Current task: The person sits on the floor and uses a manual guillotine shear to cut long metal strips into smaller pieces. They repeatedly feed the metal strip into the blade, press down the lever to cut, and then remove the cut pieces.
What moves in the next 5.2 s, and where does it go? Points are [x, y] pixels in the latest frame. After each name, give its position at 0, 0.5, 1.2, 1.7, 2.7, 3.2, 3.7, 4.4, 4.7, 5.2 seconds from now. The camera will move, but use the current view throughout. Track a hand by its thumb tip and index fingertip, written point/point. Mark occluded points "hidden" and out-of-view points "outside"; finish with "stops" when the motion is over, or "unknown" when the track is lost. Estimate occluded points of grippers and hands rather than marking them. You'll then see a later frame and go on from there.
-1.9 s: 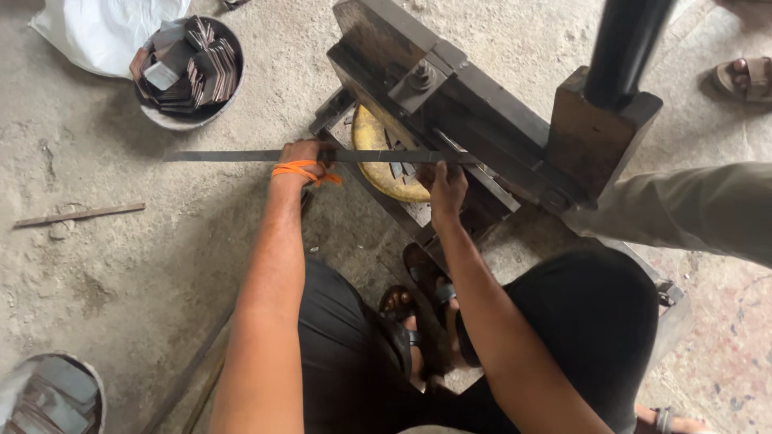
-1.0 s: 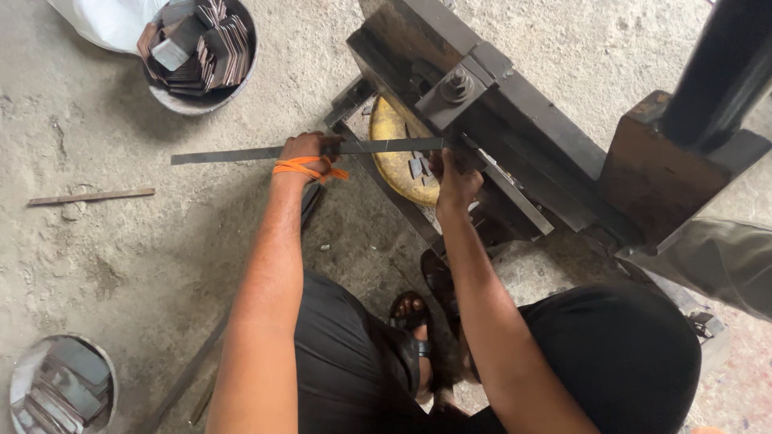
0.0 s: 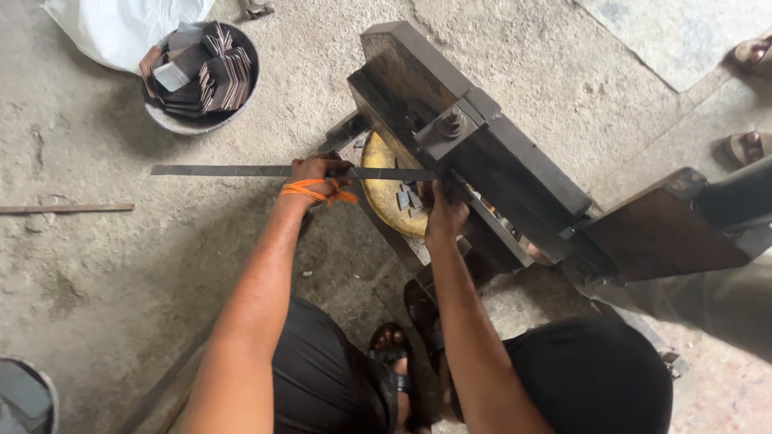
long flat dark metal strip: [299, 171] [301, 166] [303, 174] [301, 188] [346, 276] [356, 285] [355, 284] [351, 278] [344, 266] [330, 192]
left hand: [351, 185]/[350, 165] [346, 178]/[343, 162] [346, 183]/[350, 164] [329, 197]/[344, 176] [350, 298]/[370, 254] [364, 293]/[372, 260] [365, 291]/[372, 256] [365, 284]/[367, 254] [366, 270]/[362, 249] [368, 201]/[370, 185]
right hand: [437, 183]/[438, 179] [435, 180]/[436, 177] [431, 182]/[426, 180] [426, 187]/[421, 187] [465, 202]/[452, 206] [453, 204]/[449, 199] [450, 198]/[446, 194] [428, 205]/[426, 194] [426, 214]/[427, 212] [437, 197]/[441, 192]

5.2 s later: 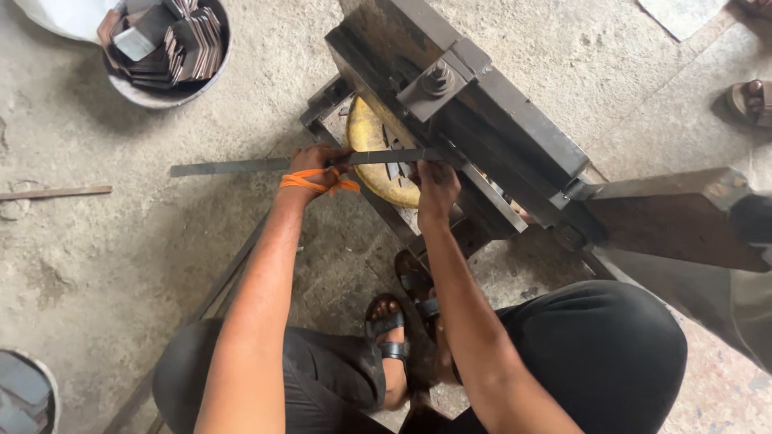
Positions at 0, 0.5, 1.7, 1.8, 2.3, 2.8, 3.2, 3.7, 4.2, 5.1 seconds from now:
long flat dark metal strip: [309, 163] [311, 156] [288, 142] [289, 142] [313, 172] [350, 251] [353, 259] [356, 249] [358, 247] [352, 245]
left hand: [350, 170]/[351, 153] [355, 163]/[353, 148] [345, 153]/[345, 136] [344, 156]/[345, 137] [340, 175]/[345, 157] [355, 254]/[355, 228] [374, 244]/[367, 224] [381, 233]/[373, 214] [381, 228]/[372, 209] [380, 226]/[374, 203]
right hand: [422, 159]/[426, 155] [424, 156]/[429, 152] [418, 149]/[422, 145] [415, 149]/[417, 147] [402, 155]/[397, 156] [422, 178]/[419, 182] [435, 170]/[431, 170] [436, 165]/[431, 162] [437, 163]/[430, 162] [424, 165]/[424, 160]

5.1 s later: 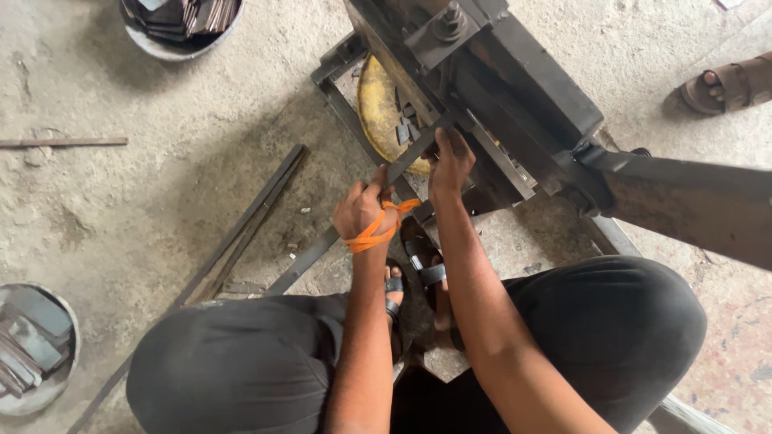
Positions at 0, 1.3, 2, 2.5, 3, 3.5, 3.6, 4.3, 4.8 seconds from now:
long flat dark metal strip: [359, 207] [347, 108] [344, 114] [334, 113] [346, 130] [364, 191] [373, 187] [377, 191] [380, 191]
left hand: [388, 189]/[383, 166] [387, 123]/[390, 109] [388, 123]/[388, 109] [387, 121]/[387, 107] [381, 133]/[385, 114] [359, 197]/[352, 195] [358, 203]/[355, 190] [376, 201]/[370, 183] [385, 197]/[378, 178]
right hand: [438, 131]/[438, 125] [441, 128]/[442, 124] [443, 121]/[440, 119] [443, 119]/[441, 117] [425, 119]/[421, 121] [443, 137]/[442, 141] [446, 137]/[444, 142] [448, 137]/[443, 132] [451, 131]/[444, 127]

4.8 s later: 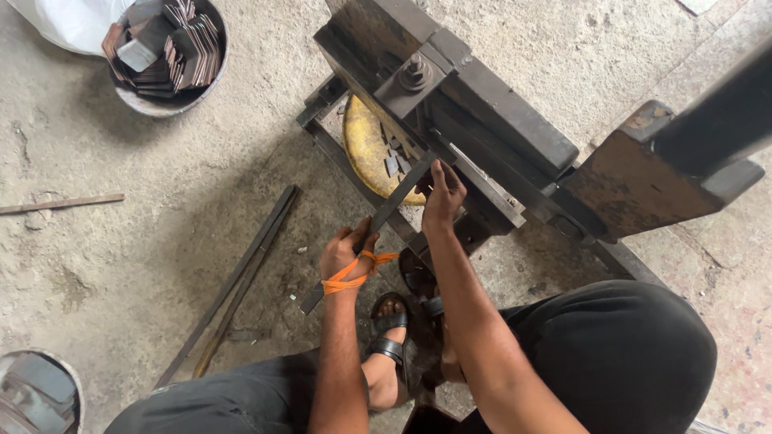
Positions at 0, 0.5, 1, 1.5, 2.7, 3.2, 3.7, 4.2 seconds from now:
long flat dark metal strip: [372, 230] [374, 229] [364, 231] [360, 210] [355, 145] [353, 146] [340, 140] [358, 188]
left hand: [377, 236]/[368, 218] [378, 236]/[369, 219] [372, 235]/[367, 218] [360, 223]/[350, 206] [351, 156]/[350, 139] [351, 156]/[349, 140] [351, 149]/[348, 134] [354, 200]/[349, 184]
right hand: [437, 163]/[431, 159] [438, 162]/[431, 161] [431, 165]/[424, 163] [428, 176]/[429, 174] [423, 154]/[424, 155] [422, 153]/[422, 153] [419, 147]/[421, 147] [418, 161]/[417, 163]

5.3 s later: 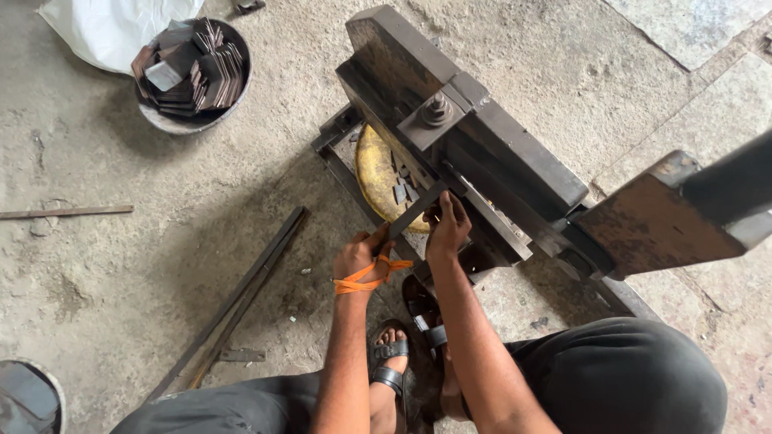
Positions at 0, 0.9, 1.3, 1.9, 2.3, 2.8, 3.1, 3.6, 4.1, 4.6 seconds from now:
long flat dark metal strip: [392, 233] [393, 233] [393, 234] [395, 232] [391, 233] [392, 231] [394, 233] [393, 213] [392, 187] [387, 177]
left hand: [390, 243]/[386, 223] [392, 243]/[388, 223] [392, 244]/[388, 224] [391, 244]/[388, 224] [389, 242]/[385, 223] [388, 246]/[386, 225] [391, 251]/[388, 231] [382, 226]/[382, 208] [397, 194]/[399, 179] [395, 184]/[395, 172]
right hand: [445, 194]/[441, 192] [446, 192]/[440, 192] [446, 193]/[440, 193] [446, 196]/[440, 195] [445, 195]/[439, 195] [445, 195]/[440, 197] [442, 195]/[440, 194] [438, 205]/[439, 207] [434, 195]/[433, 193] [431, 186]/[428, 188]

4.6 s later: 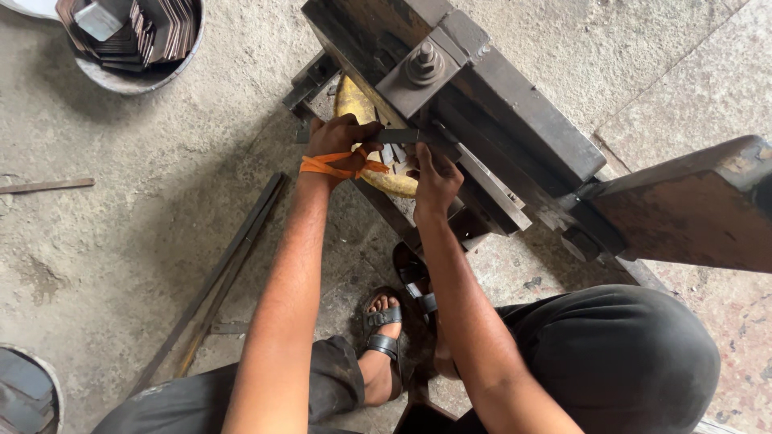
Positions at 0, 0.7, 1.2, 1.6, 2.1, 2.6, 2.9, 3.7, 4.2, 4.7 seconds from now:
long flat dark metal strip: [372, 136] [368, 135] [377, 173] [400, 186] [403, 181] [400, 178] [399, 177] [402, 174] [406, 163] [412, 155]
left hand: [380, 144]/[380, 130] [377, 144]/[379, 134] [358, 193]/[356, 172] [382, 210]/[380, 188] [390, 202]/[386, 180] [399, 193]/[393, 170] [399, 191]/[392, 168] [397, 188]/[393, 166] [348, 177]/[347, 167] [376, 155]/[373, 140]
right hand: [422, 145]/[418, 146] [419, 143]/[415, 143] [421, 161]/[419, 162] [437, 167]/[431, 167] [440, 169]/[434, 170] [434, 158]/[430, 157] [434, 157]/[429, 155] [425, 154]/[426, 151] [427, 161]/[430, 162] [434, 160]/[432, 155]

